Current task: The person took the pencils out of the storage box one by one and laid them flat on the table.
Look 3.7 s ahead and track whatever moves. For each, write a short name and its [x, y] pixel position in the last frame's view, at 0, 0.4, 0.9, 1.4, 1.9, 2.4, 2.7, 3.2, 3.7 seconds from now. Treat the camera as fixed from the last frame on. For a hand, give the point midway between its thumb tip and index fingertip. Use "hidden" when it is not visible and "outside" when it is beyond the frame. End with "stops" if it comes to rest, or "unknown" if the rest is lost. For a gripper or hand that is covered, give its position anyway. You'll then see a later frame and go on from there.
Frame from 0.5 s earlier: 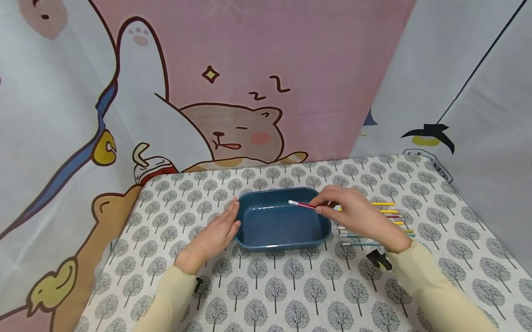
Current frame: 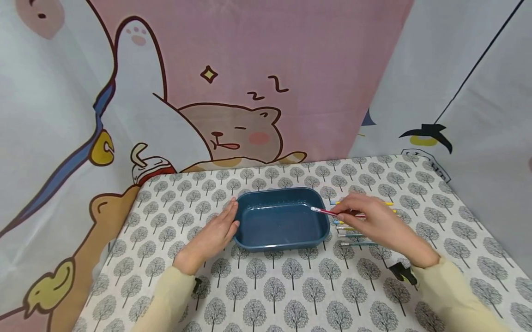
red pencil with a white eraser tip: [341, 216] [360, 227] [371, 238] [374, 244] [375, 249] [375, 252] [375, 252] [375, 252] hidden
right hand: [342, 217] [359, 227] [368, 239] [371, 245] [372, 252] stops

